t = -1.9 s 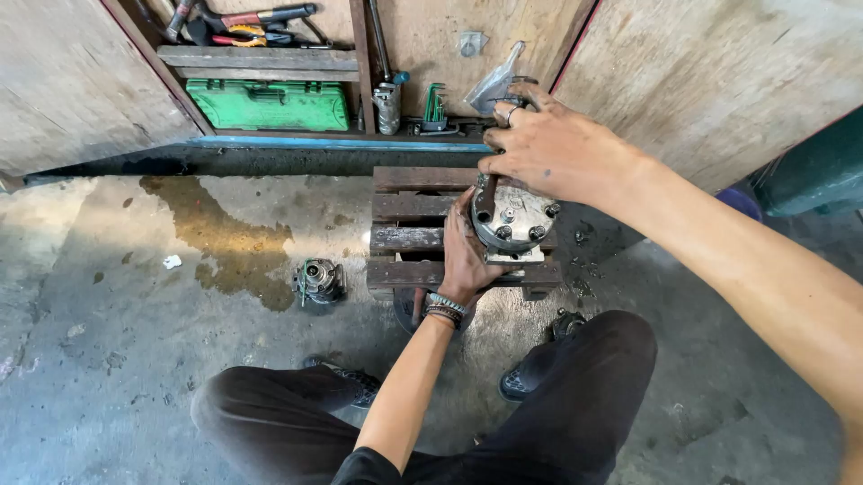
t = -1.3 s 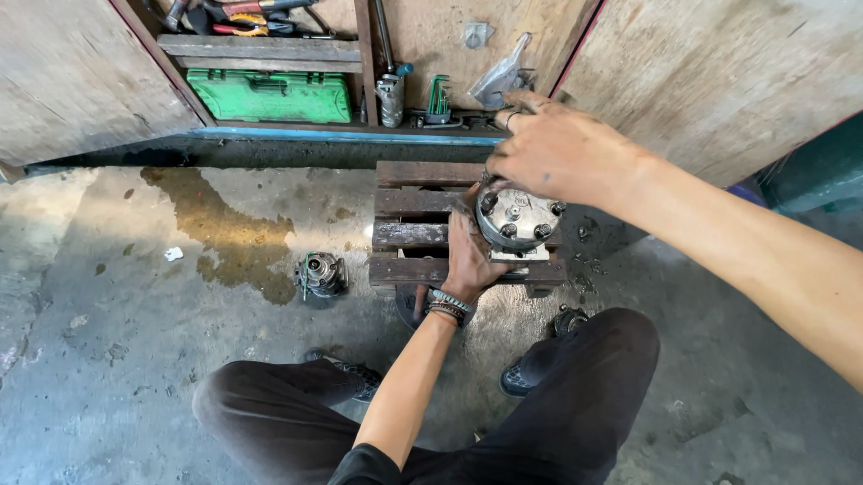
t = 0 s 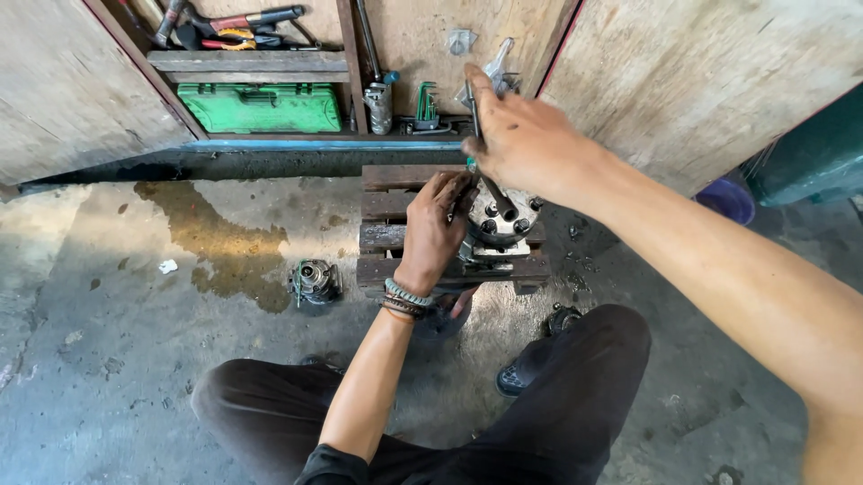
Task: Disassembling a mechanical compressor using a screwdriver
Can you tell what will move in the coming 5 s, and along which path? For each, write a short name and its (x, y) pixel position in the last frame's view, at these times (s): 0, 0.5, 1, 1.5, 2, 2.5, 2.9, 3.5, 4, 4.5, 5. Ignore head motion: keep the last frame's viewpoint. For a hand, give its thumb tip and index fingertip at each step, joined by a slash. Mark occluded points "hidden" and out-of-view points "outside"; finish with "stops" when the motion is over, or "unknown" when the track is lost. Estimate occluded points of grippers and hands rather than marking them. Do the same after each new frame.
T-handle socket wrench: (483, 164) (480, 171) (475, 144) (489, 171) (470, 144) (482, 163) (470, 158) (483, 164) (473, 168) (480, 151) (477, 169)
left hand: (462, 210)/(471, 174) (463, 212)/(472, 172) (476, 193)/(479, 186) (466, 209)/(477, 182) (469, 206)/(478, 184) (473, 204)/(482, 186) (460, 218)/(477, 183) (475, 204)/(480, 194) (477, 207)/(482, 187) (461, 215)/(479, 187) (466, 215)/(482, 187)
right hand: (471, 142)/(472, 59) (516, 143)/(510, 152) (474, 184)/(492, 177) (529, 138)/(465, 150) (498, 168)/(506, 170) (536, 136)/(455, 133) (504, 152)/(507, 157) (510, 134)/(485, 110) (495, 147)/(507, 158) (476, 174)/(519, 165) (523, 143)/(525, 159)

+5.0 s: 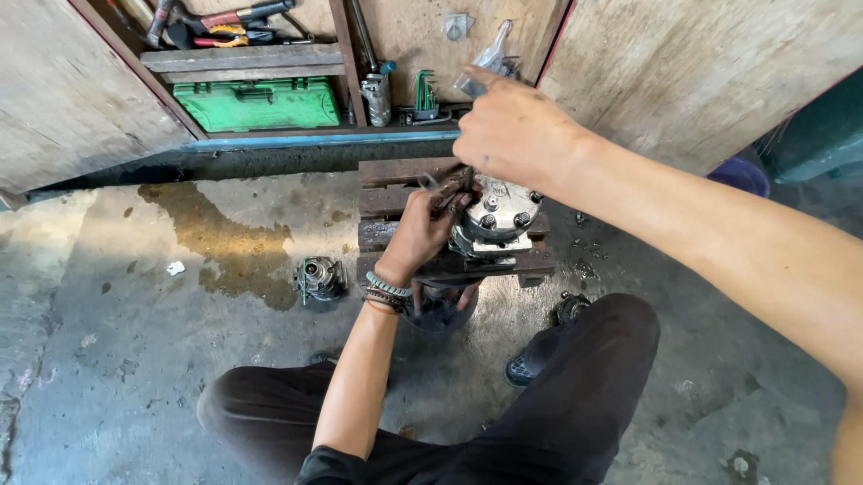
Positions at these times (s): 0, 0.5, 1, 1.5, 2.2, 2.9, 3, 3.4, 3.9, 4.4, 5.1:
T-handle socket wrench: (467, 164) (464, 136) (467, 172) (469, 139) (463, 148) (473, 159) (471, 177) (462, 140) (473, 167) (458, 136) (464, 145)
left hand: (458, 212)/(473, 183) (469, 198)/(471, 190) (454, 219)/(469, 193) (462, 204)/(468, 185) (469, 203)/(468, 193) (466, 206)/(468, 187) (448, 219)/(462, 184) (470, 209)/(465, 192) (467, 205)/(459, 198) (459, 205)/(461, 201) (451, 209)/(459, 183)
right hand: (512, 135)/(515, 152) (466, 165)/(481, 153) (498, 126)/(518, 153) (485, 170)/(506, 185) (490, 175)/(498, 177) (496, 144)/(493, 159) (497, 142)/(509, 160) (482, 169)/(496, 176) (495, 137)/(483, 151) (455, 163)/(470, 168) (476, 142)/(487, 153)

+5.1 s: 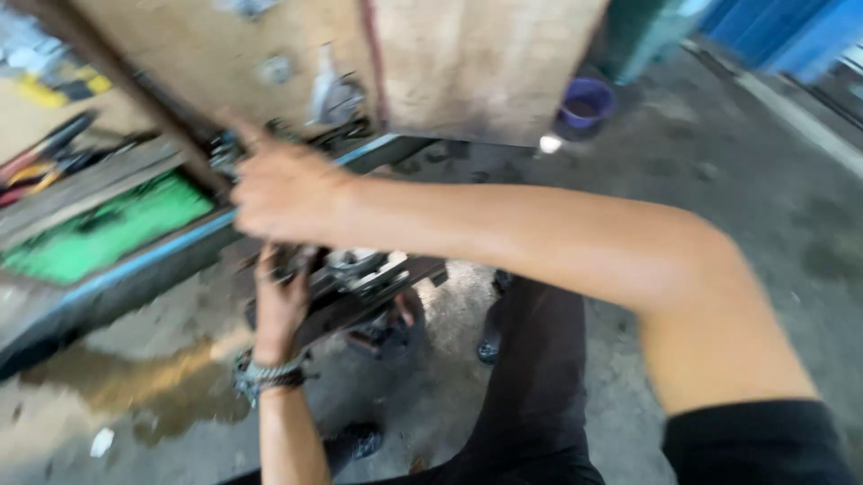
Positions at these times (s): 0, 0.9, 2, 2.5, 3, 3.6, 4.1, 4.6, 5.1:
T-handle socket wrench: (276, 202) (230, 164) (277, 207) (270, 192) (281, 194) (271, 185) (282, 208) (263, 208) (260, 214)
left hand: (307, 260)/(299, 234) (305, 274)/(303, 251) (318, 268)/(326, 248) (334, 269)/(334, 254) (333, 263)/(331, 246) (328, 262)/(323, 243) (323, 262)/(317, 237) (317, 276)/(322, 249) (324, 259)/(323, 252)
right hand: (280, 196)/(293, 201) (259, 163)/(242, 193) (320, 201)/(310, 212) (288, 228)/(300, 232) (319, 214)/(302, 216) (282, 219)/(298, 228) (289, 215)/(298, 212) (279, 212)/(248, 194) (299, 222)/(310, 217)

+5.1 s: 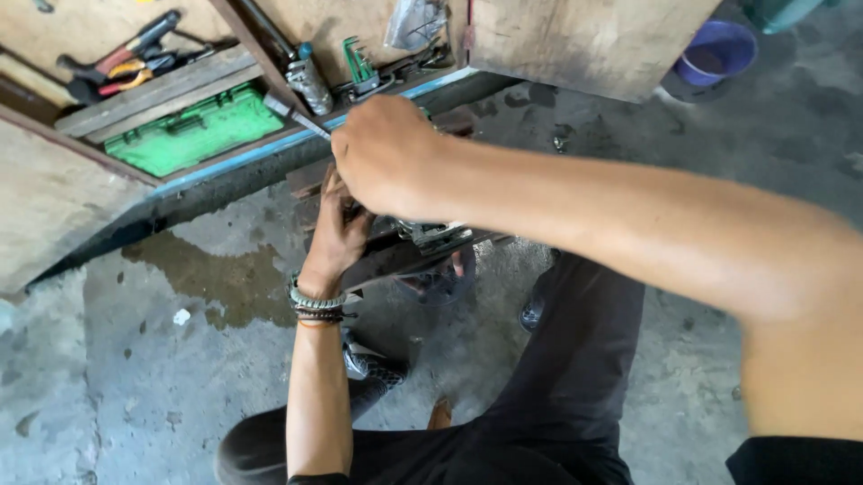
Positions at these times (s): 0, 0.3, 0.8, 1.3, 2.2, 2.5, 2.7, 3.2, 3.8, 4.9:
T-handle socket wrench: (328, 136) (336, 125) (347, 149) (346, 134) (357, 140) (356, 139) (371, 166) (364, 138) (378, 171) (374, 184)
left hand: (384, 199)/(385, 190) (373, 202)/(373, 159) (376, 198)/(380, 181) (382, 196)/(380, 177) (372, 192)/(382, 187) (390, 193)/(384, 191) (390, 194)/(384, 193) (387, 195)/(387, 192) (386, 199)/(388, 194) (383, 202)/(386, 202)
right hand: (366, 154)/(379, 151) (356, 144)/(387, 148) (378, 134)/(375, 145) (341, 150)/(377, 140) (386, 163)/(396, 144) (348, 164)/(384, 146) (371, 128)/(296, 124) (382, 173)/(399, 159) (381, 134)/(372, 140) (368, 142)/(383, 156)

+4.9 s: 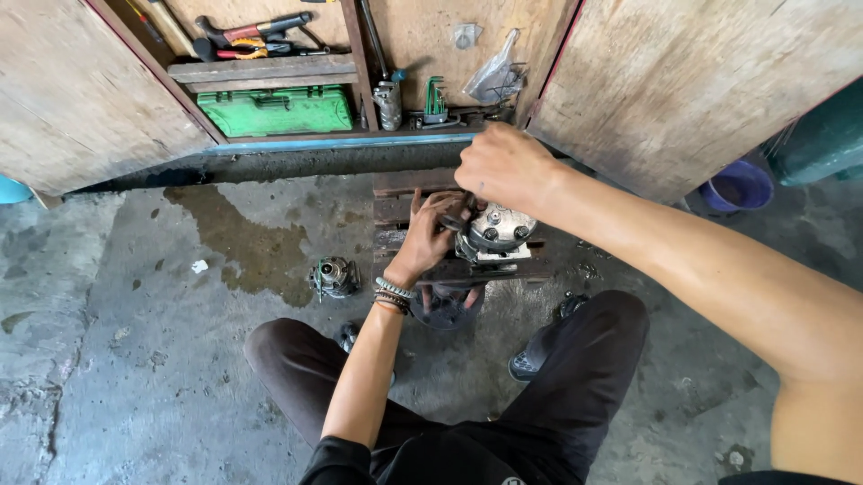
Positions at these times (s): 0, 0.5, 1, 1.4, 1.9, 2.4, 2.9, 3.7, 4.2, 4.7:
T-handle socket wrench: (468, 199) (465, 172) (461, 169) (456, 166) (448, 161) (467, 157) (497, 193) (483, 184) (488, 210) (484, 182)
left hand: (470, 216)/(468, 217) (470, 211)/(468, 201) (498, 250)/(472, 197) (499, 247)/(473, 195) (501, 243)/(473, 188) (499, 250)/(472, 186) (493, 245)/(478, 209) (493, 233)/(486, 222) stops
right hand: (478, 166)/(486, 180) (478, 177)/(485, 163) (469, 189)/(481, 178) (465, 189)/(474, 187) (458, 170)/(466, 175) (476, 167)/(490, 173) (537, 192)/(517, 182) (499, 210)/(512, 212) (512, 186)/(505, 190) (497, 178)/(488, 168)

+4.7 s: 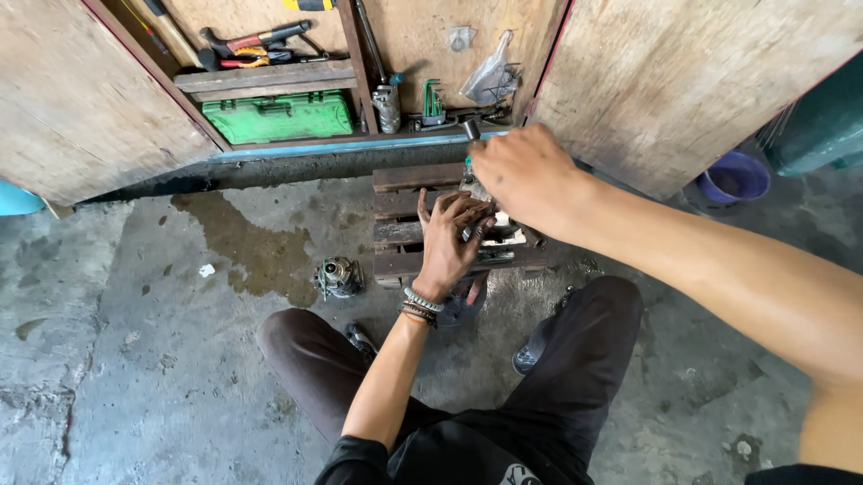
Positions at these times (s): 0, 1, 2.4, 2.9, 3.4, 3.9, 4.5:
T-handle socket wrench: (488, 175) (497, 196) (502, 206) (502, 178) (499, 209) (489, 169) (489, 204)
right hand: (500, 170)/(492, 161) (519, 179)/(506, 183) (535, 186)/(505, 174) (499, 194)/(509, 195) (518, 188)/(495, 182) (498, 194)/(510, 193) (521, 182)/(519, 182)

